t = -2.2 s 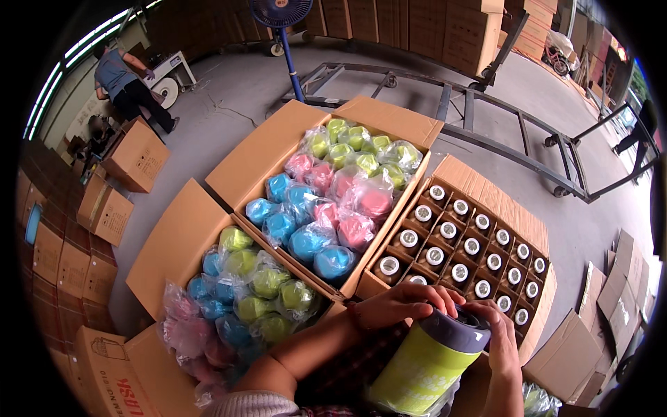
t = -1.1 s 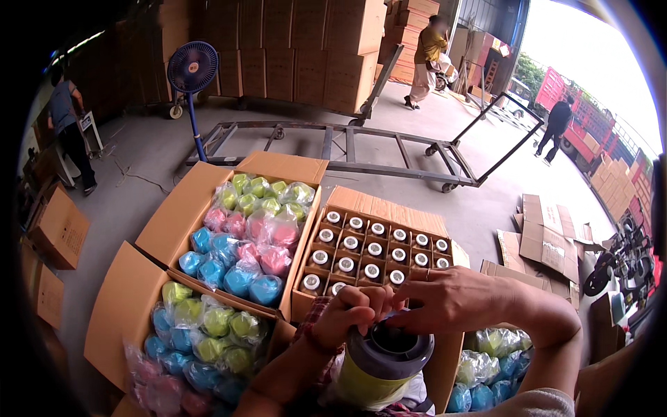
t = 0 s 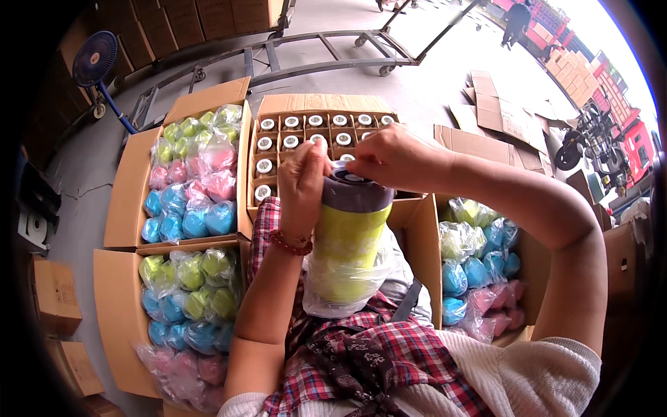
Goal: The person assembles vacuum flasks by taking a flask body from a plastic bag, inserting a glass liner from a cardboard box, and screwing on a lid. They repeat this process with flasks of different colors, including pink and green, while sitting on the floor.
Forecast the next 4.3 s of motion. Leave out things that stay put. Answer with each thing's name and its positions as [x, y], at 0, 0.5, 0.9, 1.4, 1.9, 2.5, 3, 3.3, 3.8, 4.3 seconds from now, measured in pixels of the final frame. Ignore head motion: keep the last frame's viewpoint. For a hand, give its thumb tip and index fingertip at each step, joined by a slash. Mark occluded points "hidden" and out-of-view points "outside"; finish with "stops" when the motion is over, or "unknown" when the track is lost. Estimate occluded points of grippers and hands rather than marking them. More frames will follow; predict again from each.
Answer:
green vacuum flask: [347, 248] [324, 251] [268, 247] [391, 222] [457, 224] [453, 211] stops
clear plastic bag: [344, 284] [302, 238] [262, 241] [381, 217] [448, 220] [453, 211] stops
left hand: [317, 142]/[324, 170] [192, 179]/[260, 153] [200, 203]/[211, 192] [322, 153]/[337, 153] [314, 181]/[320, 182] [277, 211]/[284, 214] [262, 236]/[268, 236] [249, 238]/[256, 238] [241, 253]/[246, 253] [229, 290]/[233, 289]
right hand: [350, 177]/[365, 167] [278, 199]/[273, 189] [344, 210]/[337, 185] [421, 234]/[420, 209] [462, 234]/[461, 231] [455, 228]/[460, 228] [399, 190]/[400, 190] [397, 194]/[398, 195] [394, 191]/[395, 192] [431, 204]/[428, 204]

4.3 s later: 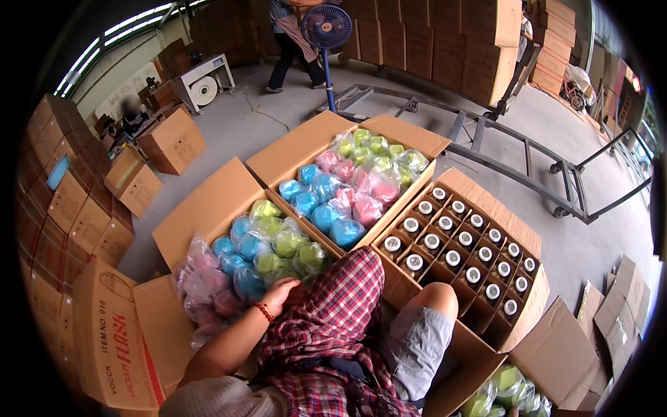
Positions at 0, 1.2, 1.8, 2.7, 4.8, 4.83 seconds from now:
left hand: [299, 281]/[302, 284] [355, 265]/[349, 262] [358, 269]/[351, 266] [353, 164]/[355, 172] [278, 336]/[276, 332] [276, 339]/[274, 334]
right hand: [497, 362]/[496, 360] [540, 396]/[545, 392] [495, 299]/[495, 296] [402, 231]/[398, 231] [369, 349]/[374, 348] [372, 349]/[377, 349]

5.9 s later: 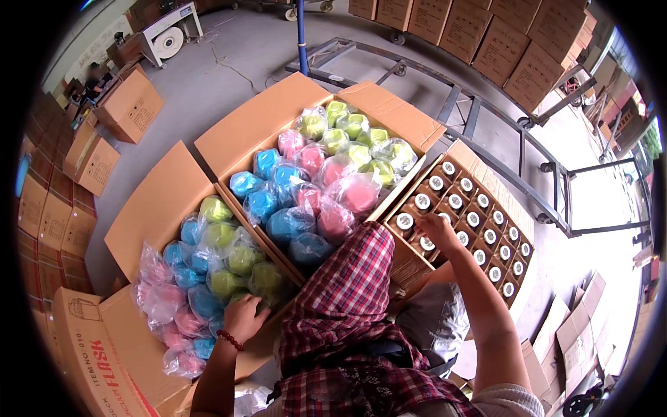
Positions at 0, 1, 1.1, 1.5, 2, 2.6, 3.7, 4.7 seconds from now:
green vacuum flask: [313, 124] [307, 138] [306, 128] [320, 87] [429, 303] [440, 301] [473, 282] [478, 283]
gray-purple screw cap: hidden hidden hidden hidden [459, 246] [462, 242] [475, 239] [470, 231]
clear plastic bag: [311, 122] [304, 139] [302, 129] [309, 91] [417, 305] [417, 349] hidden hidden
left hand: [267, 312]/[260, 300] [299, 153]/[295, 151] [294, 146]/[293, 143] [300, 110]/[300, 99] [405, 265]/[413, 249] [387, 354]/[395, 306] [461, 212]/[469, 180] [501, 270]/[519, 219]
right hand: [416, 224]/[413, 227] [398, 224]/[392, 214] [399, 223]/[394, 213] [430, 194]/[418, 192] [474, 238]/[468, 240] [461, 232]/[469, 238] [481, 192]/[456, 189] [451, 191]/[423, 194]

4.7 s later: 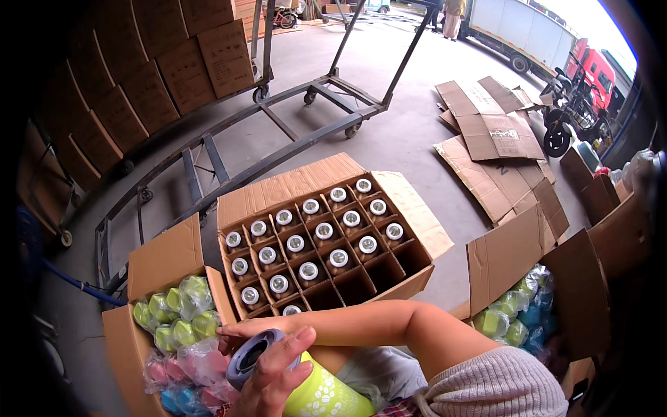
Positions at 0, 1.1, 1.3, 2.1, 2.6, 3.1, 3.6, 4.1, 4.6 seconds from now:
green vacuum flask: [318, 394] [302, 399] [302, 399] [302, 399] [302, 399] [302, 399] [302, 399] [308, 404] [312, 404]
gray-purple screw cap: [258, 358] [195, 340] [198, 340] [177, 328] [173, 321] [192, 334] [228, 337] [260, 364] [266, 366]
silver glass liner: [292, 312] [292, 318] [292, 317] [218, 306] [243, 300] [265, 360] [277, 370] hidden hidden
left hand: outside/[246, 346] [210, 347]/[213, 333] [213, 348]/[220, 334] [187, 303]/[200, 279] [196, 311]/[209, 289] [195, 351]/[192, 326] [226, 367]/[206, 329] [248, 391]/[243, 357] [248, 392]/[250, 367]
right hand: [221, 318]/[218, 342] [305, 321]/[298, 316] [303, 321]/[300, 318] [261, 339]/[252, 335] [210, 238]/[212, 237] [273, 364]/[243, 349] [237, 321]/[227, 302] [295, 362]/[264, 345] [297, 367]/[269, 352]

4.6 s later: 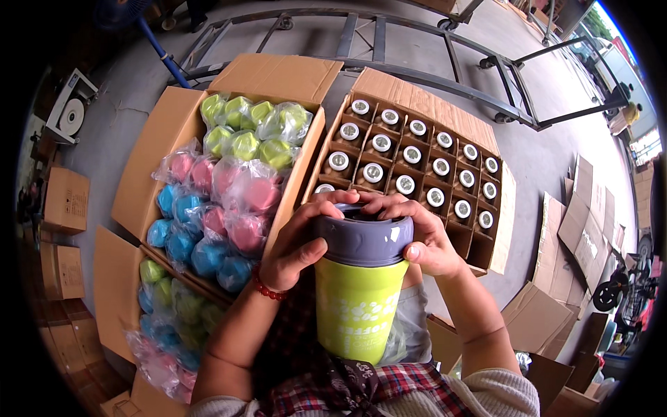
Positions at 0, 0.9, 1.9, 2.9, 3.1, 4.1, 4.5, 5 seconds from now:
gray-purple screw cap: [363, 232] [396, 224] [388, 224] [366, 231] [347, 233] [370, 233] [426, 232] [391, 243]
left hand: [322, 245]/[341, 220] [413, 237]/[404, 196] [391, 231]/[390, 216] [365, 240]/[361, 227] [313, 221]/[324, 220] [340, 238]/[358, 229] [422, 245]/[412, 224] [397, 256]/[393, 217]
right hand: [402, 257]/[380, 221] [399, 166]/[369, 181] [386, 179]/[360, 179] [380, 175]/[354, 199] [371, 197]/[358, 213] [406, 197]/[375, 203] [409, 173]/[365, 191] [393, 185]/[351, 187]

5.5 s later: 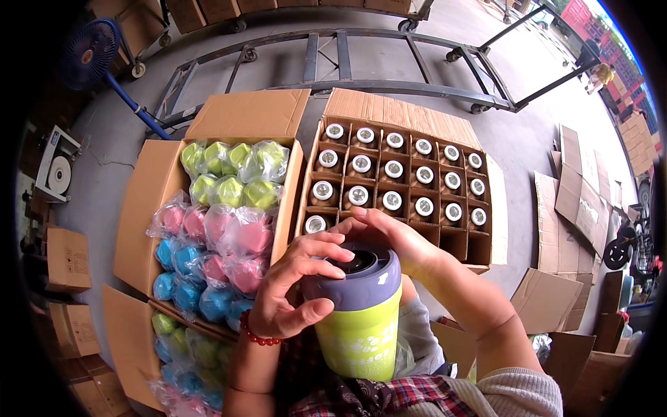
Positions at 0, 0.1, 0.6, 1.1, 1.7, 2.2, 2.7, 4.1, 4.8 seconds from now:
green vacuum flask: [357, 332] [363, 341] [372, 382] [371, 408] [369, 364] [331, 412] [317, 314] [326, 286] [172, 175]
gray-purple screw cap: [354, 275] [362, 279] [376, 335] outside [387, 327] [311, 387] [230, 288] hidden hidden
clear plastic bag: hidden hidden hidden hidden [365, 395] outside [330, 333] [342, 303] [164, 183]
left hand: [333, 309]/[341, 278] [376, 309]/[364, 273] [306, 296]/[331, 276] [370, 335]/[407, 327] [342, 403]/[333, 392] [288, 392]/[277, 384] [210, 291]/[219, 288] [254, 300]/[252, 296] [209, 224]/[200, 215]
right hand: [355, 208]/[331, 238] [339, 202]/[310, 240] [388, 326]/[358, 317] outside/[406, 412] [418, 324]/[392, 303] [339, 402]/[323, 361] [390, 357]/[379, 333] [382, 298]/[376, 283] [178, 198]/[183, 195]

